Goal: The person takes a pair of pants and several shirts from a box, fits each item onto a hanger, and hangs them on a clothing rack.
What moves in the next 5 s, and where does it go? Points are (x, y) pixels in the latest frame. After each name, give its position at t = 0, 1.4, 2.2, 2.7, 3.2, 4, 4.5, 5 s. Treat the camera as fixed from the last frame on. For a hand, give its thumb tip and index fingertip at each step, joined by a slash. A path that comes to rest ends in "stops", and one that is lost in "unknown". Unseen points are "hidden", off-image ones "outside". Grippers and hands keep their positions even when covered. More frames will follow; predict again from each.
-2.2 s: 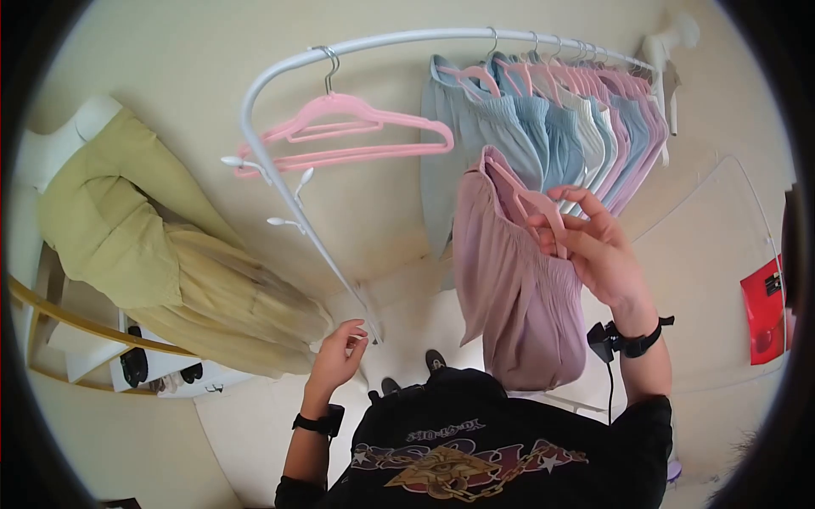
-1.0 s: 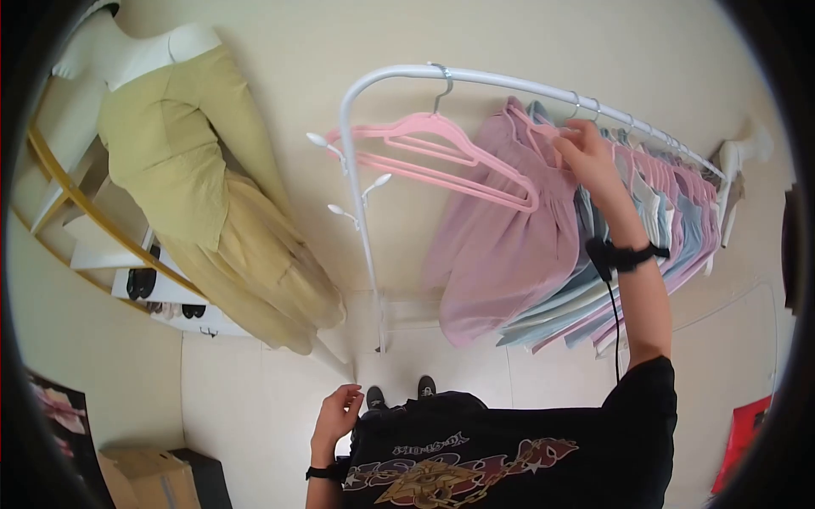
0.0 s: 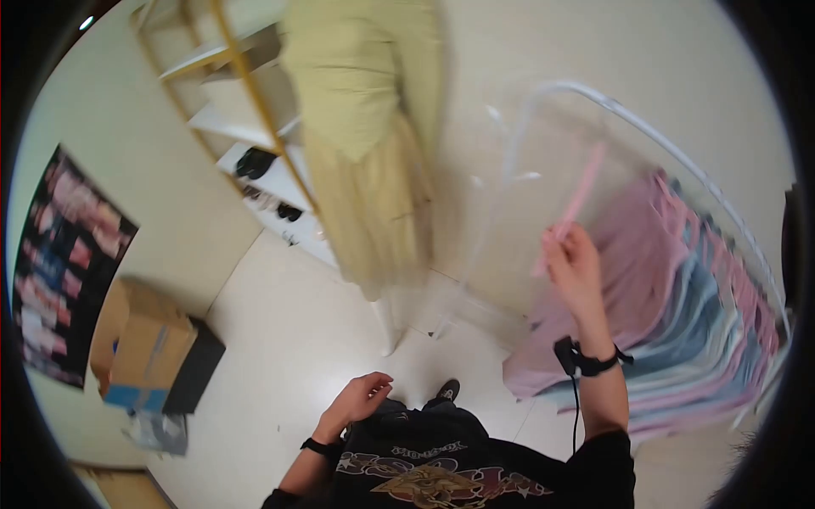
royal blue shirt: hidden (115, 357) (115, 357) (115, 357) (116, 356) (123, 335) (112, 337) (112, 337)
left hand: (387, 386)/(386, 378) (173, 437)/(176, 436) (121, 401)/(123, 399) (116, 405)/(119, 405) (108, 401)/(111, 402) (105, 393)/(107, 393) (105, 400)/(108, 401) (110, 405)/(112, 406)
right hand: (546, 237)/(547, 234) (157, 359)/(159, 357) (107, 337)/(108, 336) (105, 346)/(107, 344) (127, 369)/(129, 365) (127, 321)/(130, 319) (114, 375)/(108, 366) (122, 361)/(123, 362)

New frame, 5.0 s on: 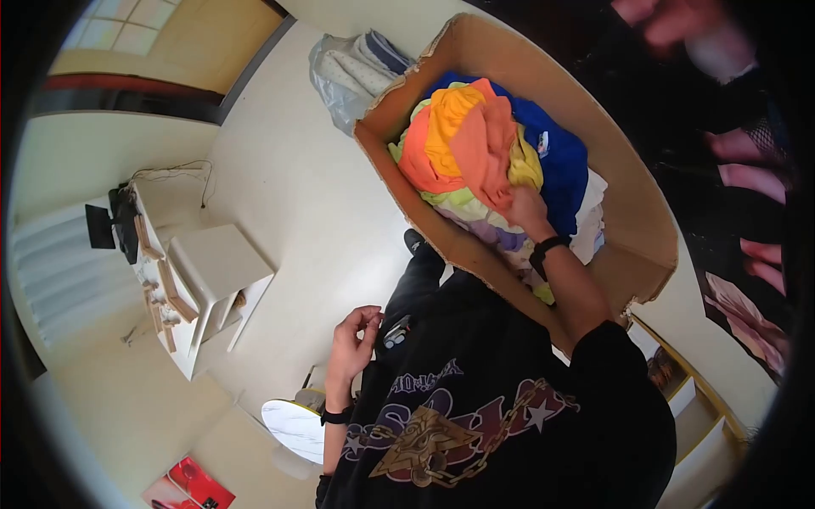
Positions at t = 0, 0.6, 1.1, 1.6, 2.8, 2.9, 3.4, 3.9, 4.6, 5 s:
coral orange shirt: (481, 150) (515, 197) (510, 192) stops
lavender T-shirt: hidden hidden hidden (560, 279) (690, 278) (731, 321) (637, 473) (563, 332) (558, 398) (431, 473)
left hand: (375, 319)/(377, 311) (386, 299)/(389, 291) (400, 290)/(401, 284) (432, 274)/(434, 269) (446, 228)/(452, 224) (460, 232)/(469, 222) (530, 340)/(564, 303) (530, 323)/(545, 325) (532, 374)/(547, 375) (474, 432)/(486, 446)
right hand: (504, 206)/(501, 194) (542, 250)/(554, 247) (532, 234)/(538, 227) (565, 276)/(566, 276) (698, 318)/(695, 295) (738, 401)/(746, 364) unknown

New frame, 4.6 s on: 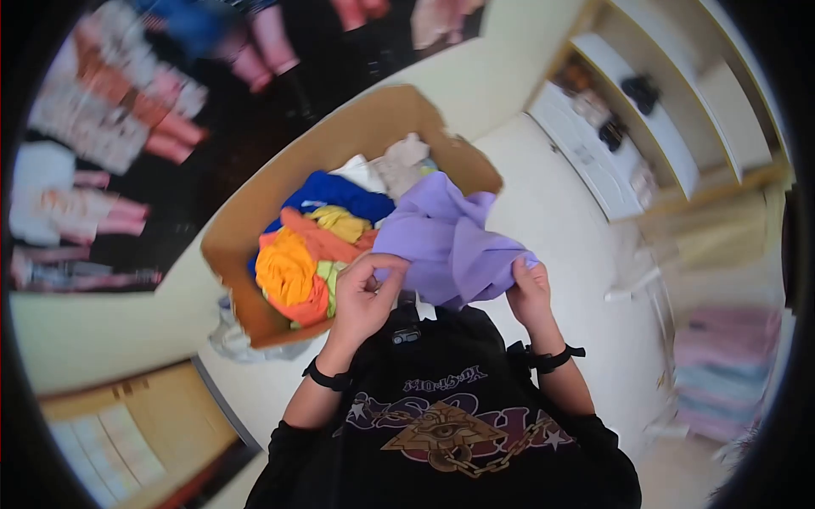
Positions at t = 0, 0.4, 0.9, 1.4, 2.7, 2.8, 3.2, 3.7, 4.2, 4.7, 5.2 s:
lavender T-shirt: (448, 242) (506, 395) (526, 447) (518, 466) outside outside outside outside outside stops
left hand: (399, 274)/(400, 260) (499, 332)/(520, 321) (552, 394)/(569, 378) (536, 422)/(539, 425) outside outside outside outside outside outside outside
right hand: (518, 259)/(496, 250) (520, 466)/(506, 443) (480, 482)/(486, 480) (505, 496)/(522, 486) outside outside outside outside outside outside outside

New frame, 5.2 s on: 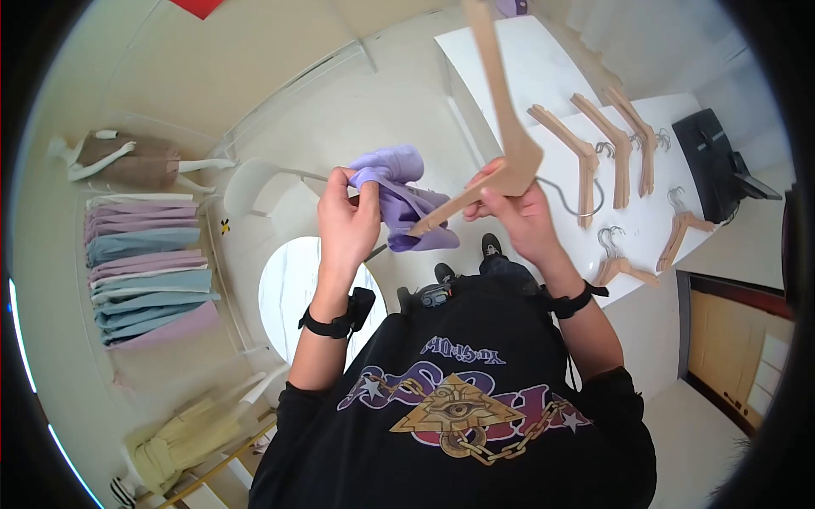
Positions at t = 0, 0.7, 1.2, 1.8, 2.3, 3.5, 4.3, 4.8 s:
lavender T-shirt: (401, 197) (409, 213) (420, 219) (429, 231) (398, 163) (310, 93) (277, 56) (242, 70)
wooden hanger: (516, 159) (466, 215) (466, 208) (410, 183) (361, 111) (260, 37) (228, 23) (202, 37)
left hand: (370, 177)/(366, 183) (352, 187)/(355, 191) (355, 202)/(349, 201) (344, 196)/(344, 192) (275, 153)/(263, 143) (228, 78)/(226, 76) (201, 47)/(199, 46) (181, 54)/(181, 54)
right hand: (486, 189)/(480, 169) (489, 225)/(487, 217) (505, 212)/(501, 204) (438, 188)/(440, 182) (368, 110)/(368, 110) (264, 23)/(270, 25) (228, 16)/(229, 17) (204, 29)/(203, 33)

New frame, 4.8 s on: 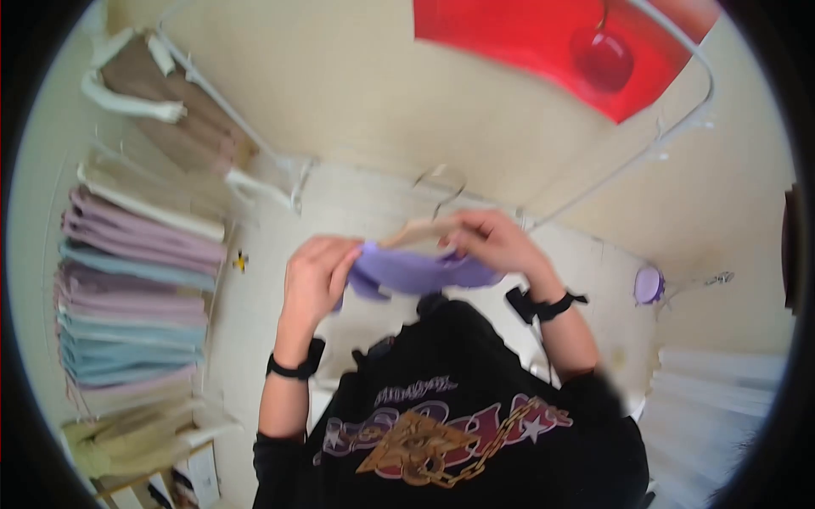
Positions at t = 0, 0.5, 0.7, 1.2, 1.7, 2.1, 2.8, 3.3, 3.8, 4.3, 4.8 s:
lavender T-shirt: (414, 271) (437, 190) (521, 171) (610, 166) (575, 144) stops
wooden hanger: (427, 229) (507, 117) (594, 85) (658, 58) (646, 65) (646, 65) hidden hidden hidden hidden hidden
left hand: (355, 252)/(356, 245) (338, 189)/(328, 162) (354, 186)/(351, 165) (387, 148)/(392, 133) (404, 154)/(411, 151) (463, 195)/(467, 196) (534, 400)/(533, 398) (536, 500)/(536, 499) outside outside outside
right hand: (452, 237)/(440, 232) (536, 132)/(533, 124) (613, 105)/(611, 103) (672, 71)/(673, 78) (666, 205)/(678, 211) (531, 414)/(532, 417) (486, 490)/(485, 487) outside outside outside outside

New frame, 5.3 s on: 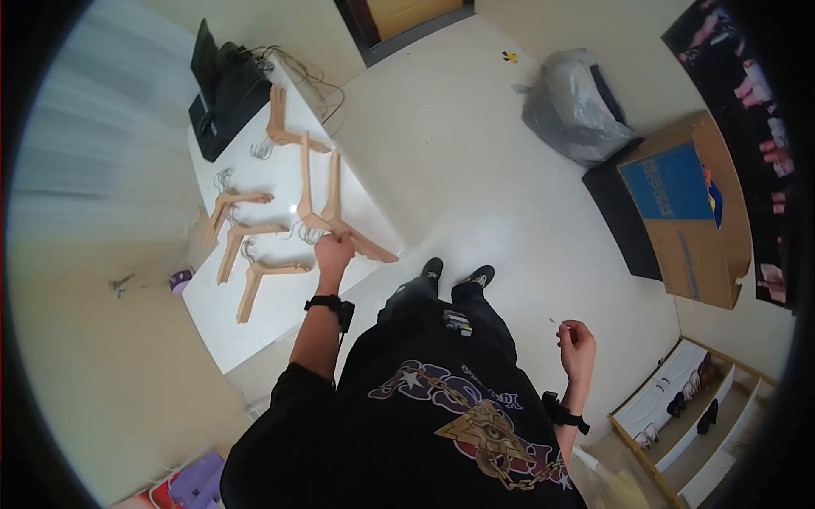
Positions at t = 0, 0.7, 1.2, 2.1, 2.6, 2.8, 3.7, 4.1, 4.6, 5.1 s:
coral orange shirt: hidden (708, 201) (708, 201) (708, 201) (719, 215) (753, 231) (736, 366) (683, 422) (644, 430) (619, 482)
wooden hanger: (308, 210) (659, 218) (717, 249) (745, 292) (738, 306) (741, 307) (709, 398) (682, 408) (646, 420) (603, 456)
left hand: (345, 231)/(343, 247) (643, 273)/(641, 277) (706, 276)/(709, 281) (717, 210)/(714, 206) (718, 206)/(714, 201) (750, 226)/(748, 219) (749, 337)/(757, 326) (696, 394)/(689, 415) (644, 423)/(636, 430) (632, 471)/(634, 478)
right hand: (561, 326)/(561, 326) (650, 301)/(646, 294) (710, 284)/(710, 277) (740, 300)/(742, 298) (741, 303)/(737, 304) (746, 298)/(740, 298) (718, 384)/(713, 385) (690, 397)/(689, 404) (656, 411)/(651, 425) (625, 451)/(604, 465)

